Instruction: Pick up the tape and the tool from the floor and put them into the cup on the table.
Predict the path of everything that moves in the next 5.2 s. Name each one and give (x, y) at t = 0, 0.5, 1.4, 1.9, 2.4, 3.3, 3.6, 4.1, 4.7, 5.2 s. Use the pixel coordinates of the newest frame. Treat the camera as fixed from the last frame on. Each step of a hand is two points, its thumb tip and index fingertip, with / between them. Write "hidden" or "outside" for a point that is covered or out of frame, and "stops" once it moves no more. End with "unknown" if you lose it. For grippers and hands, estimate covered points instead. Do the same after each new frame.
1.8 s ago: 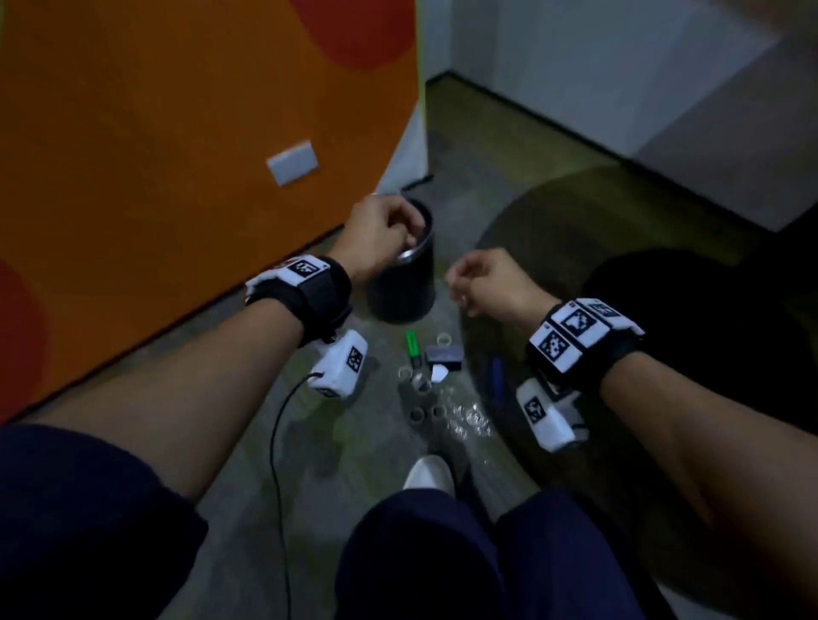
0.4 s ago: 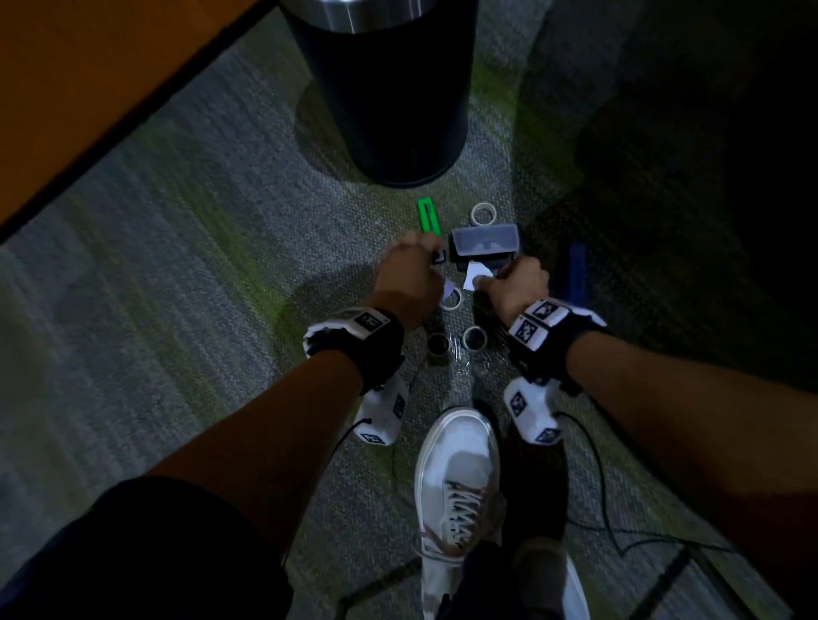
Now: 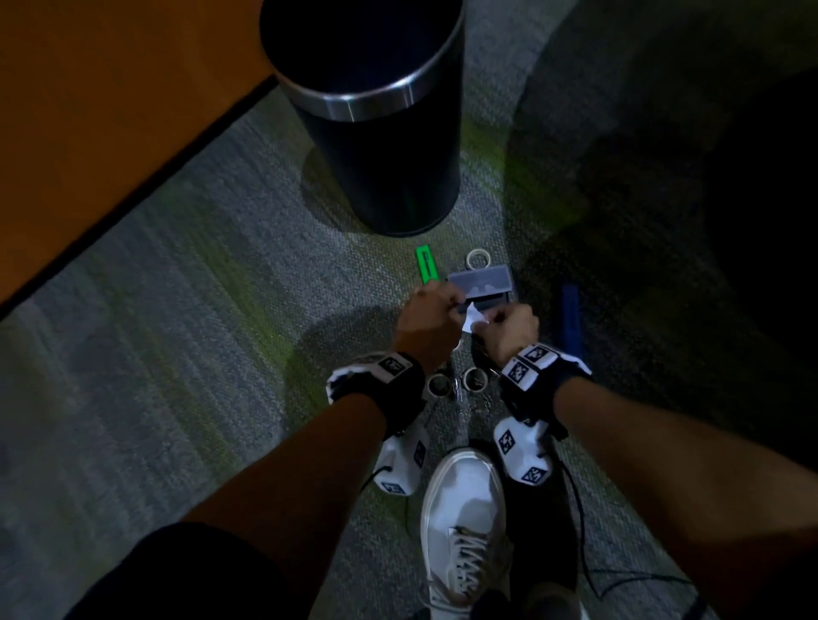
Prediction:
white paper scrap: (474, 318) (429, 27) hidden hidden hidden hidden hidden hidden (365, 91) (365, 91)
small tape roll: (478, 260) (478, 260) (478, 260) (478, 260) (478, 260) (478, 260) (478, 260) (464, 254) (484, 233) hidden
small white cylinder: (442, 332) (442, 332) (442, 332) (442, 332) hidden hidden hidden (420, 275) (429, 226) hidden
left hand: (452, 311)/(459, 308) (421, 37)/(422, 44) (430, 352)/(413, 345) (442, 398)/(446, 381) (433, 392)/(440, 371) (464, 334)/(471, 336) (455, 336)/(460, 337) (418, 278)/(423, 269) (434, 220)/(436, 209) unknown
right hand: (475, 326)/(479, 325) (468, 140)/(467, 120) (489, 358)/(496, 350) (471, 351)/(466, 327) (444, 349)/(435, 337) (534, 401)/(524, 377) (521, 387)/(511, 366) (470, 257)/(467, 248) (483, 256)/(480, 236) unknown

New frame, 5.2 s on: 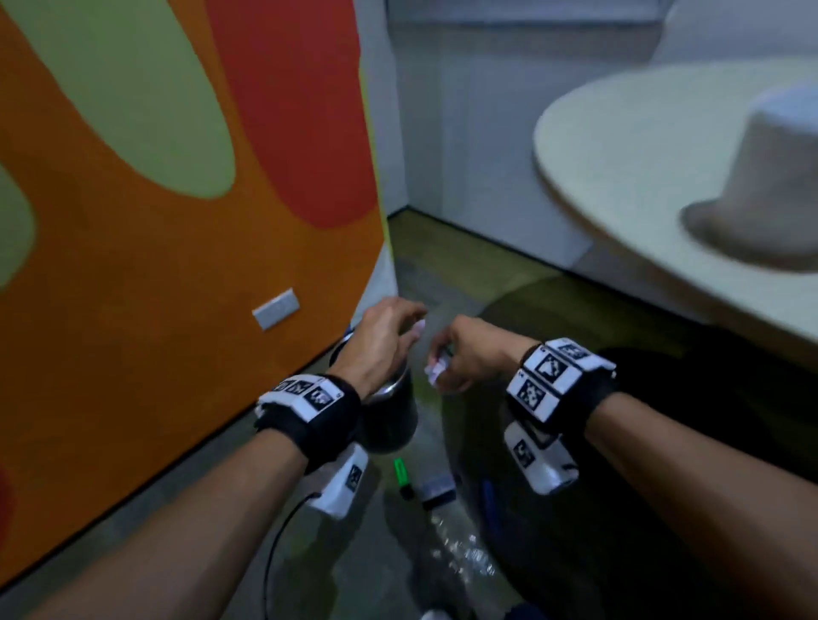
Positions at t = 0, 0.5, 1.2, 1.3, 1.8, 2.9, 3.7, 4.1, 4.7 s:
green highlighter: (403, 477) (403, 477) (403, 477) (403, 477) (403, 477) (401, 470) (398, 492) (410, 495) (387, 375)
blue plastic tube: (489, 502) (489, 502) (489, 502) (489, 502) (489, 502) (488, 487) (460, 466) (447, 479) (458, 362)
black box with clear lid: (437, 491) (437, 491) (437, 491) (437, 491) (437, 491) (437, 491) (449, 489) (439, 502) (444, 399)
small tape roll: (437, 369) outside hidden hidden hidden hidden hidden hidden hidden
small white cylinder: (418, 326) (646, 43) hidden hidden hidden hidden hidden hidden hidden
left hand: (420, 328)/(424, 316) (647, 52)/(666, 5) outside outside (402, 312)/(405, 313) (409, 481)/(399, 477) (390, 499)/(386, 513) (404, 496)/(400, 514) (373, 375)/(374, 368)
right hand: (441, 389)/(434, 375) (787, 88)/(746, 56) outside outside (415, 343)/(423, 344) (487, 502)/(494, 490) (459, 482)/(467, 478) (445, 497)/(453, 477) (444, 399)/(461, 381)

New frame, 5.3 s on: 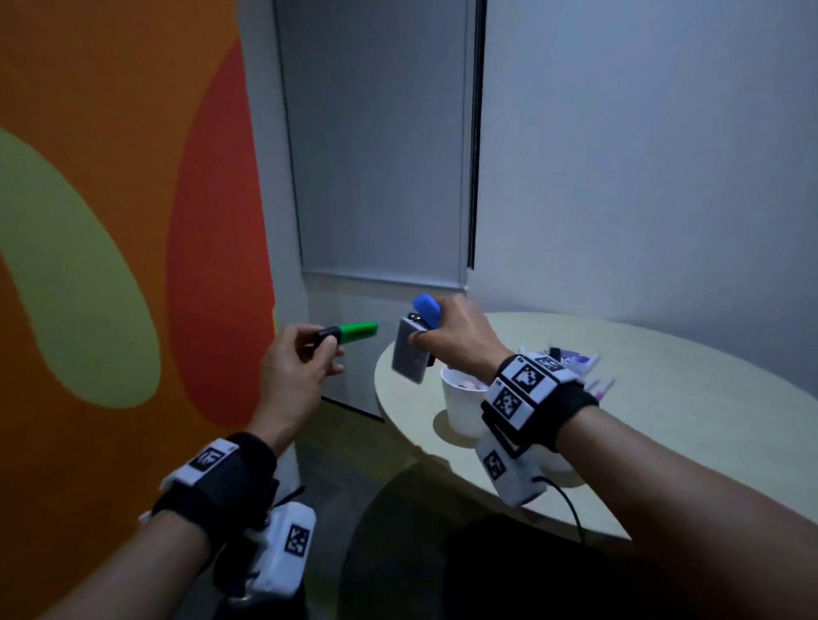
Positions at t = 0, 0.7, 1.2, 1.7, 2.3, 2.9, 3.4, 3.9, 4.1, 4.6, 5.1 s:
green highlighter: (346, 334) (456, 354) (467, 371) (461, 373) (456, 367) (448, 345) (553, 334) (566, 400) (559, 408) hidden hidden
blue plastic tube: (427, 309) (485, 332) (483, 317) (475, 315) (481, 323) (458, 321) (574, 307) (573, 396) (570, 406) (557, 405) hidden
black box with clear lid: (412, 348) (482, 366) (489, 365) (485, 365) (482, 371) (467, 367) (469, 367) (469, 367) (469, 367) (469, 367) hidden
left hand: (327, 339)/(324, 335) (438, 346)/(440, 341) (461, 363)/(457, 355) (453, 369)/(449, 358) (442, 347)/(443, 350) (432, 319)/(433, 321) (496, 304)/(500, 301) (536, 374)/(548, 372) (532, 391)/(549, 391) (390, 391)/(392, 399) outside
right hand: (414, 340)/(426, 332) (488, 352)/(495, 339) (483, 340)/(491, 327) (480, 346)/(489, 329) (467, 352)/(480, 348) (452, 349)/(465, 343) (536, 271)/(539, 293) (565, 372)/(566, 381) (562, 389)/(564, 388) (388, 415)/(392, 424) outside

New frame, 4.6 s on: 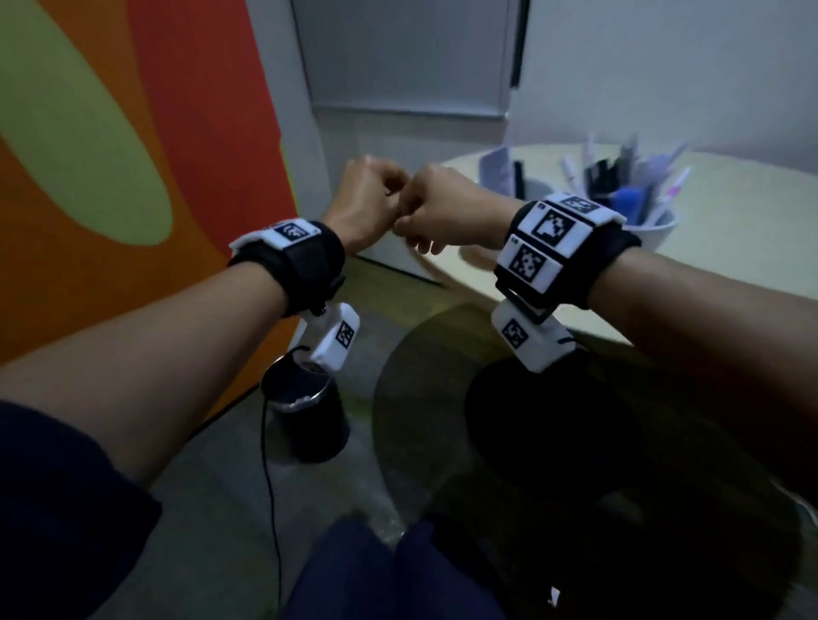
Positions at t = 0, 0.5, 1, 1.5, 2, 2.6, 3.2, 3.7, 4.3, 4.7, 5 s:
bunch of metal paper clips: hidden (380, 544) (380, 544) (380, 544) (376, 546) (365, 551) (373, 553) (375, 553) (374, 550) stops
left hand: (410, 199)/(413, 208) (329, 435)/(332, 439) (340, 518)/(336, 523) (359, 533)/(358, 531) (345, 571)/(344, 548) (347, 558)/(348, 540) (355, 561)/(360, 547) (362, 566)/(359, 559) (357, 568)/(351, 563) (336, 556)/(335, 548) (351, 572)/(349, 556)
right hand: (408, 224)/(412, 236) (359, 451)/(365, 453) (391, 521)/(392, 524) (403, 549)/(397, 543) (392, 548)/(390, 525) (381, 555)/(369, 534) (382, 561)/(379, 543) (389, 558)/(385, 555) (377, 562)/(392, 556) (374, 571)/(391, 561) (371, 561)/(391, 559)

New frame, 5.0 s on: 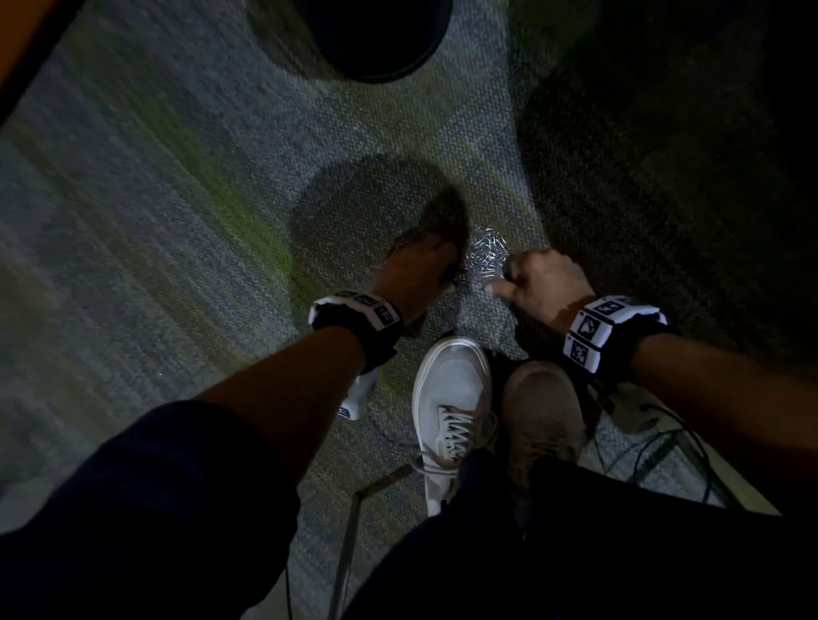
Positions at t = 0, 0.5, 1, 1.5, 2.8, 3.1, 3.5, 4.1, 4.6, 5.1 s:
bunch of metal paper clips: (487, 253) (488, 251) (487, 251) (481, 261) (541, 182) outside hidden hidden hidden hidden
left hand: (447, 291)/(445, 264) (432, 263)/(432, 238) (463, 265)/(465, 252) (467, 280)/(472, 238) (476, 164)/(465, 181) outside unknown
right hand: (486, 287)/(519, 285) (492, 279)/(526, 281) (509, 264)/(513, 244) (488, 281)/(487, 230) (548, 186)/(543, 178) outside unknown

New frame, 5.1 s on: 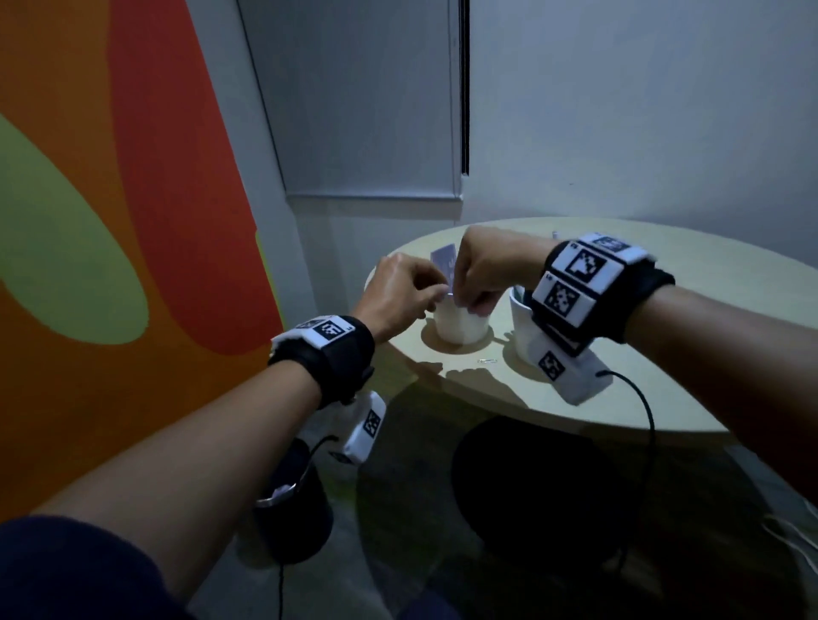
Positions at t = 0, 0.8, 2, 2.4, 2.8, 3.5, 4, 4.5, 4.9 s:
left hand: (442, 286)/(444, 287) (451, 350)/(457, 334) (310, 459)/(309, 429) outside outside outside outside outside outside
right hand: (466, 301)/(463, 299) (473, 376)/(467, 379) (327, 464)/(325, 469) outside outside outside outside outside outside

